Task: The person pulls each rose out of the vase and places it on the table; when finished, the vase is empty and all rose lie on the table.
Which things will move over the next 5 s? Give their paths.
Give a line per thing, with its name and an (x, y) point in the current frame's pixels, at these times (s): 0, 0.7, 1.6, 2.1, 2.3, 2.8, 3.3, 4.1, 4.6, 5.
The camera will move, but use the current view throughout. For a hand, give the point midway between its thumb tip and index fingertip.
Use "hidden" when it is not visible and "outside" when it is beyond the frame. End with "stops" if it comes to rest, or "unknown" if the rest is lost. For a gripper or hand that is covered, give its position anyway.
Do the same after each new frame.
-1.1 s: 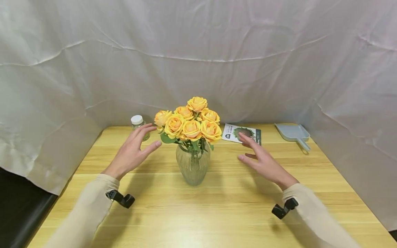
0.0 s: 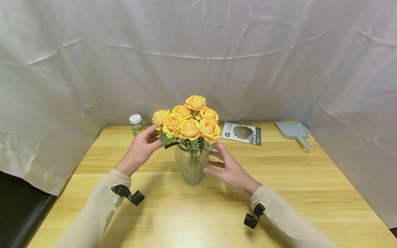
yellow rose: (160, 117) (160, 117) (145, 101) (129, 86) (112, 76) (62, 56) (77, 83) (96, 138) (98, 159) (98, 164)
left hand: (170, 132) (176, 138) (162, 119) (147, 105) (134, 97) (93, 80) (89, 108) (95, 155) (95, 175) (94, 179)

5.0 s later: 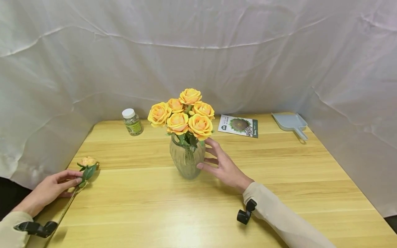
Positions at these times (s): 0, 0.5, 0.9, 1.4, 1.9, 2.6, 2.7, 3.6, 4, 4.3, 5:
yellow rose: (159, 114) (159, 114) (159, 114) (159, 114) (159, 114) (159, 114) (159, 114) (158, 111) (149, 99) (135, 87) (54, 53)
left hand: (86, 178) (81, 175) (88, 162) (121, 152) (144, 145) (166, 137) (167, 135) (168, 130) (163, 119) (153, 106) (92, 74)

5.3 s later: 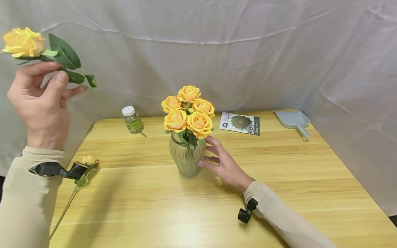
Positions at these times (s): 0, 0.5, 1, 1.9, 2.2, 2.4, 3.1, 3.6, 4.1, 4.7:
yellow rose: (24, 43) (64, 82) (98, 115) (113, 156) (114, 159) stops
left hand: (65, 70) (80, 102) (104, 131) (112, 169) (113, 172) (113, 173) (107, 167) (124, 149) (151, 145) (168, 143)

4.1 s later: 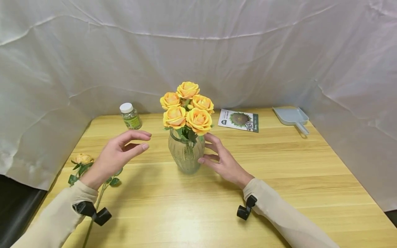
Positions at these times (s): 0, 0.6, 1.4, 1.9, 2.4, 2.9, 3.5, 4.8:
yellow rose: (174, 117) (174, 117) (174, 117) (176, 116) (162, 97) (125, 68) (28, 33) (139, 143)
left hand: (149, 142) (166, 140) (180, 139) (184, 133) (171, 121) (145, 96) (70, 64) (142, 157)

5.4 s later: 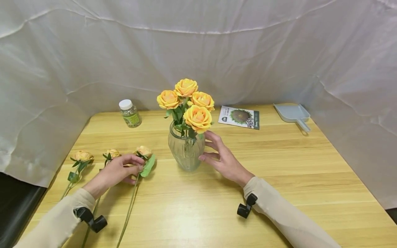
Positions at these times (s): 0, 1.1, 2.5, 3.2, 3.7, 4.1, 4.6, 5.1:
left hand: (146, 165) (147, 168) (164, 146) (173, 143) stops
right hand: (203, 144) (203, 144) (203, 145) (203, 144) (208, 140) (214, 134) (204, 139) (196, 140)

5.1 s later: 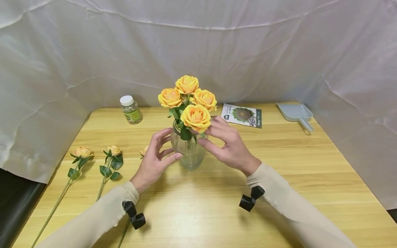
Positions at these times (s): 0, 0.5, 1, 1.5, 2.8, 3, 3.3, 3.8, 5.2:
yellow rose: (196, 118) (213, 97) (274, 53) (350, 11) (232, 133) (229, 138) (228, 143) (228, 145) (224, 146)
right hand: (199, 138) (206, 118) (245, 81) (312, 53) (236, 148) (232, 153) (230, 158) (232, 156) (209, 127)

